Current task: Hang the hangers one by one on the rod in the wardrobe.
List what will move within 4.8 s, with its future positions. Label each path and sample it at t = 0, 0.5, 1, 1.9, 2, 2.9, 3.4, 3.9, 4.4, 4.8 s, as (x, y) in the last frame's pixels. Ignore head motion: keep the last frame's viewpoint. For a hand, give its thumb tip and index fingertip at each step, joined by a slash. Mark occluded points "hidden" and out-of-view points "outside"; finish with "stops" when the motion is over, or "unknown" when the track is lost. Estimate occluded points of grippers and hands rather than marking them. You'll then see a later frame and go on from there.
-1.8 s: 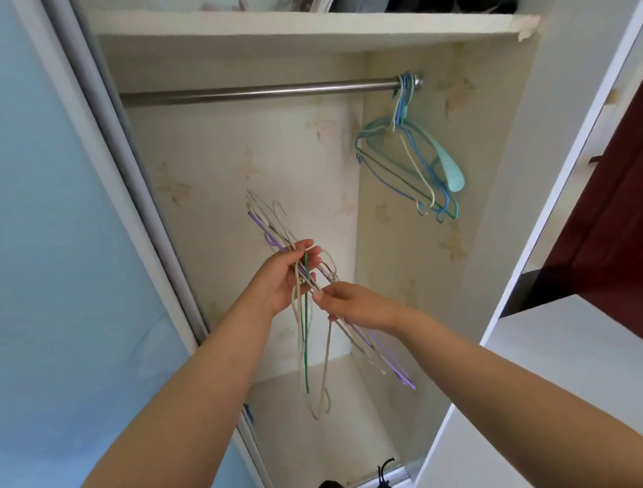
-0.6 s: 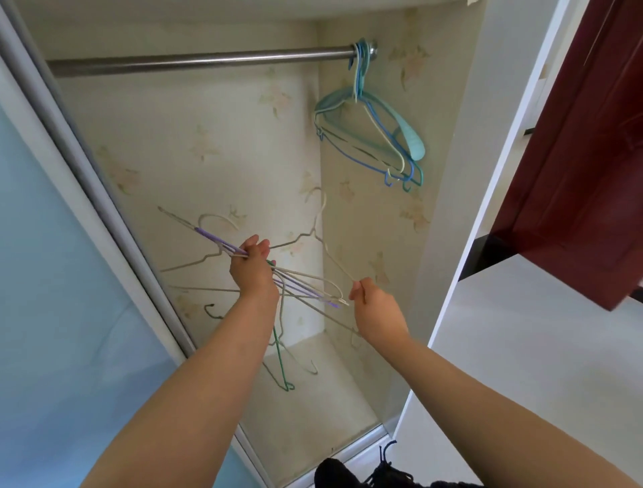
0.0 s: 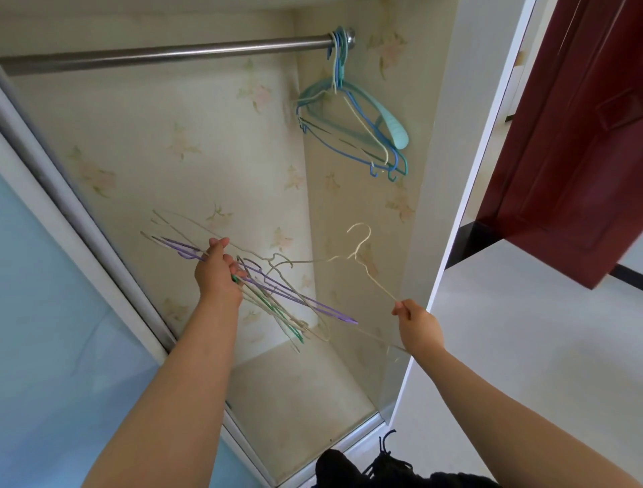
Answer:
cream wire hanger: (344, 291) (341, 295) (365, 270) (357, 277) (348, 282) (336, 312) (362, 290) (313, 136) (335, 125) (337, 133)
cream wire hanger: (251, 268) (256, 276) (262, 275) (258, 279) (259, 279) (256, 277) (244, 278) (256, 261) (258, 243) (273, 250)
purple wire hanger: (259, 280) (264, 281) (275, 273) (266, 278) (265, 278) (262, 277) (251, 283) (267, 273) (275, 254) (289, 258)
green wire hanger: (269, 307) (267, 306) (257, 364) (261, 326) (259, 325) (262, 321) (247, 337) (254, 343) (267, 290) (290, 292)
left hand: (225, 246)/(230, 240) (229, 245)/(228, 248) (250, 262)/(241, 262) (204, 263)/(204, 251) (206, 262)/(205, 248) (213, 257)/(214, 241) (211, 245)/(222, 242) (238, 225)/(240, 225) (232, 205)/(228, 185) (233, 219)/(230, 200)
right hand: (402, 304)/(394, 315) (390, 322)/(379, 331) (415, 308)/(404, 311) (419, 307)/(411, 311) (408, 308)/(406, 311) (383, 320)/(380, 327) (393, 307)/(390, 316) (351, 156)/(352, 166) (367, 150)/(365, 144) (320, 260)/(334, 261)

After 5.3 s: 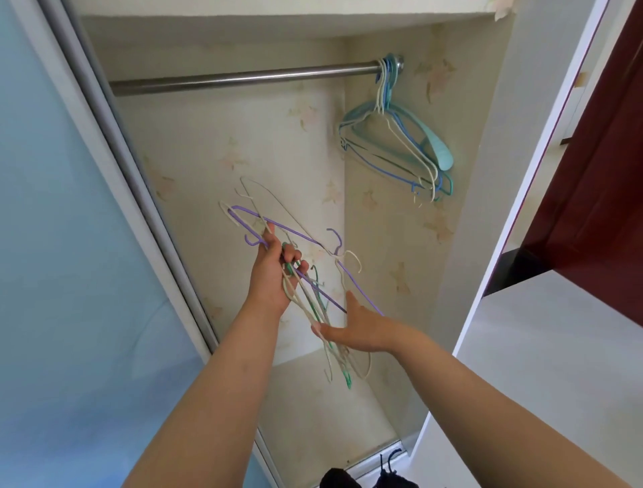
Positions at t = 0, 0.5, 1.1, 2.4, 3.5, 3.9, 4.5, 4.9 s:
cream wire hanger: (309, 267) (317, 272) (352, 257) (386, 216) (363, 341) (409, 343) (354, 150) (372, 155)
purple wire hanger: (316, 274) (320, 282) (305, 293) (327, 316) (352, 327) (311, 334) (299, 298) (302, 269)
cream wire hanger: hidden hidden (287, 302) (301, 306) (321, 321) (281, 320) (268, 287) (264, 271)
cream wire hanger: hidden hidden hidden hidden (317, 369) (284, 414) (280, 370) (278, 325)
green wire hanger: (321, 320) (308, 352) (302, 360) (306, 369) (322, 369) (284, 419) (285, 380) (285, 340)
left hand: (275, 234)/(279, 222) (287, 248)/(289, 230) (272, 258)/(265, 247) (295, 256)/(301, 251) (327, 276)/(339, 265) (276, 288)/(284, 285) (259, 251)/(267, 248) (252, 230)/(257, 213)
right hand: (311, 322)/(349, 289) (327, 344)/(358, 286) (343, 322)/(386, 281) (337, 293)/(415, 268) (316, 245)/(328, 253) (384, 260)/(390, 268) (406, 151)/(396, 170) (395, 176)/(387, 174)

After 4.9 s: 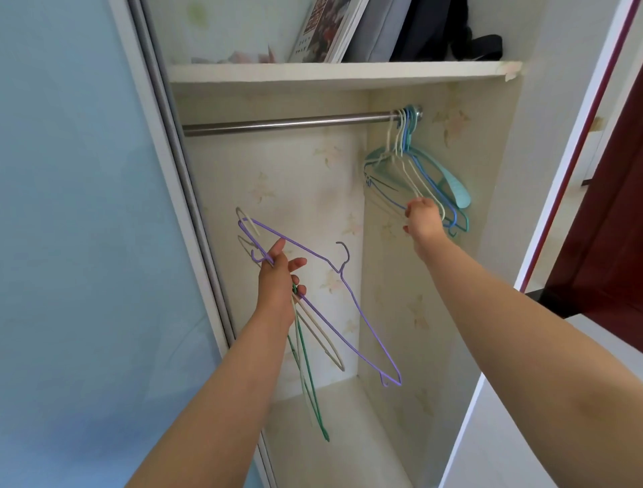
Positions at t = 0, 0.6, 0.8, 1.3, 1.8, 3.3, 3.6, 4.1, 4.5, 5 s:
purple wire hanger: (325, 294) (324, 289) (340, 281) (367, 261) (356, 284) (299, 230) (268, 254) (351, 193) (398, 189) (401, 192)
cream wire hanger: (288, 294) (283, 289) (295, 295) (300, 307) (289, 296) (300, 322) (293, 314) (305, 310) (324, 280) (349, 293)
cream wire hanger: (299, 347) (318, 349) (319, 352) (292, 368) (304, 361) (300, 372) (305, 367) (300, 364) (314, 338) (341, 337)
green wire hanger: (305, 362) (324, 354) (327, 356) (289, 384) (308, 372) (307, 400) (314, 396) (303, 383) (325, 361) (349, 370)
left hand: (280, 255)/(286, 240) (270, 264)/(273, 249) (278, 252)/(297, 256) (314, 288)/(314, 267) (285, 270)/(296, 261) (297, 288)/(310, 295) (288, 282)/(301, 287) (302, 269)/(315, 284) (310, 234)/(330, 258) (325, 244)/(338, 267)
right hand: (414, 211)/(407, 209) (395, 325)/(401, 351) (427, 310)/(433, 335) (443, 305)/(462, 333) (438, 319)/(453, 346) (387, 248)/(378, 267) (367, 261)/(363, 283) (411, 206)/(415, 217) (442, 214)/(444, 208) (382, 291)/(376, 265)

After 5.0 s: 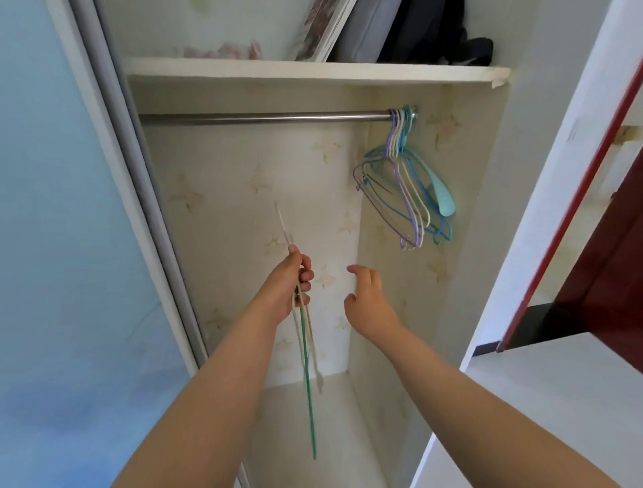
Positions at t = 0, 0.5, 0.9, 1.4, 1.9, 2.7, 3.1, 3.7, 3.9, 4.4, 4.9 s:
cream wire hanger: (300, 297) (338, 350) (351, 372) (364, 294) (361, 187) (376, 201) stops
cream wire hanger: (303, 337) (282, 404) (277, 374) (258, 365) (278, 313) (327, 299) (341, 300) (342, 323) (347, 325) (351, 328) (344, 311)
green wire hanger: (306, 370) (304, 410) (281, 390) (250, 361) (278, 329) (345, 336) (350, 347) (351, 357) (354, 356) (361, 366) (339, 383)
left hand: (297, 243)/(308, 268) (308, 285)/(313, 325) (272, 308)/(275, 299) (271, 293)/(281, 287) (293, 251)/(301, 249) (287, 249)/(298, 244) (273, 255)/(285, 249) (263, 294)/(269, 313) (255, 297)/(263, 311) (252, 310)/(273, 302) (225, 301)/(253, 302)
right hand: (352, 295)/(350, 269) (378, 314)/(405, 321) (388, 326)/(425, 328) (391, 301)/(390, 310) (386, 203)/(375, 202) (391, 295)/(401, 283) (364, 324)/(363, 344) (378, 331)/(369, 344) (385, 324)/(373, 331) (391, 326)/(377, 350) (342, 352)/(345, 364)

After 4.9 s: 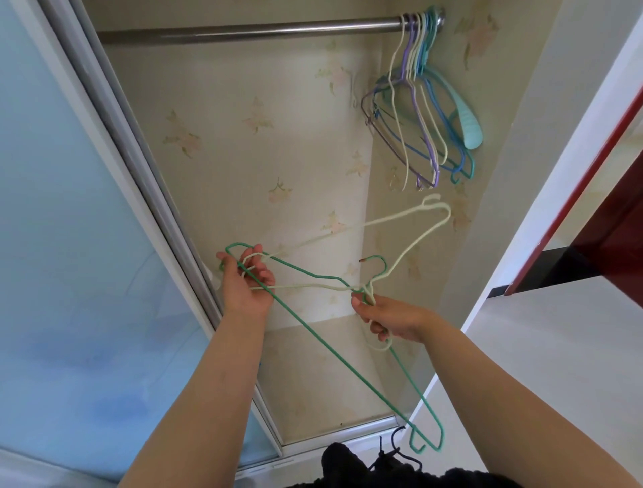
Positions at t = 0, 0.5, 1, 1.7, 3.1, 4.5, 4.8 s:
cream wire hanger: (352, 257) (340, 277) (340, 291) (349, 151) (376, 123) stops
green wire hanger: (347, 327) (325, 328) (316, 341) (269, 279) (301, 253) (369, 115) (379, 124)
left hand: (227, 248)/(256, 249) (213, 236)/(250, 239) (240, 215)/(260, 232) (211, 185)/(236, 221) (173, 124)/(195, 154) (311, 209)/(319, 218) (396, 256)/(405, 262)
right hand: (349, 297)/(353, 308) (402, 282)/(433, 256) (419, 314)/(417, 294) (362, 226)/(366, 219) (361, 292)/(353, 314) (420, 161)/(418, 144) (460, 265)/(471, 249)

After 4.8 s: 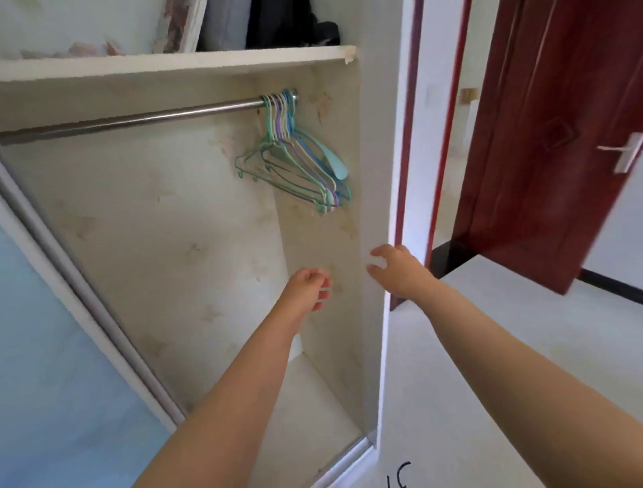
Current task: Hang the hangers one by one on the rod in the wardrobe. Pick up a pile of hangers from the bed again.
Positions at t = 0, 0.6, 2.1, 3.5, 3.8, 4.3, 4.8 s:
left hand: (320, 272)/(328, 275) outside unknown
right hand: (367, 265)/(373, 252) outside unknown

